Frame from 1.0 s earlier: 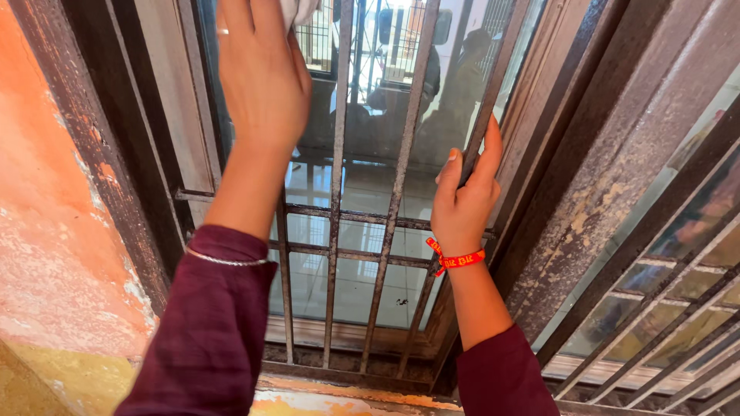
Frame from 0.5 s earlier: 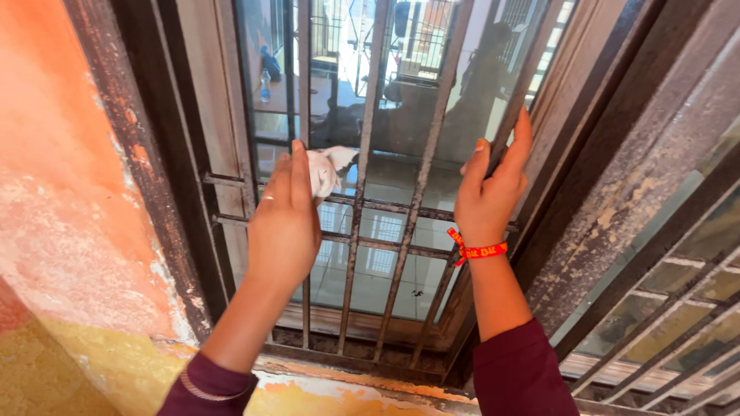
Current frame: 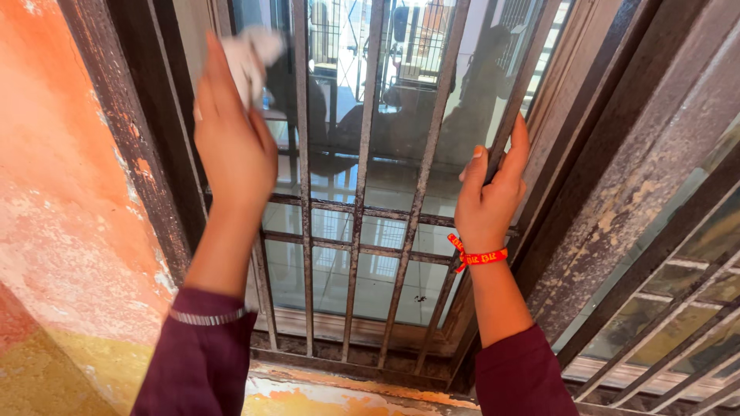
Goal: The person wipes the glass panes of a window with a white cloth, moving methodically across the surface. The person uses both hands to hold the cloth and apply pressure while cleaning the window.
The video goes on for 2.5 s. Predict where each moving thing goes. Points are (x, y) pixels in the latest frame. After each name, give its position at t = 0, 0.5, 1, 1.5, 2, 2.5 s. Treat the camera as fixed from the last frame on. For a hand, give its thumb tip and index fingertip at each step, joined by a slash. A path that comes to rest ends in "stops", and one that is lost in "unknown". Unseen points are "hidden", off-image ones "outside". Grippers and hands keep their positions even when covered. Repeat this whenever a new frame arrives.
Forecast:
white cloth: (251, 60) (246, 91) (274, 234) (267, 211) (293, 205) (308, 238)
left hand: (243, 112)/(209, 51) (236, 149)/(203, 83) (257, 258)/(240, 211) (259, 235)/(240, 191) (283, 232)/(287, 185) (297, 242)/(293, 207)

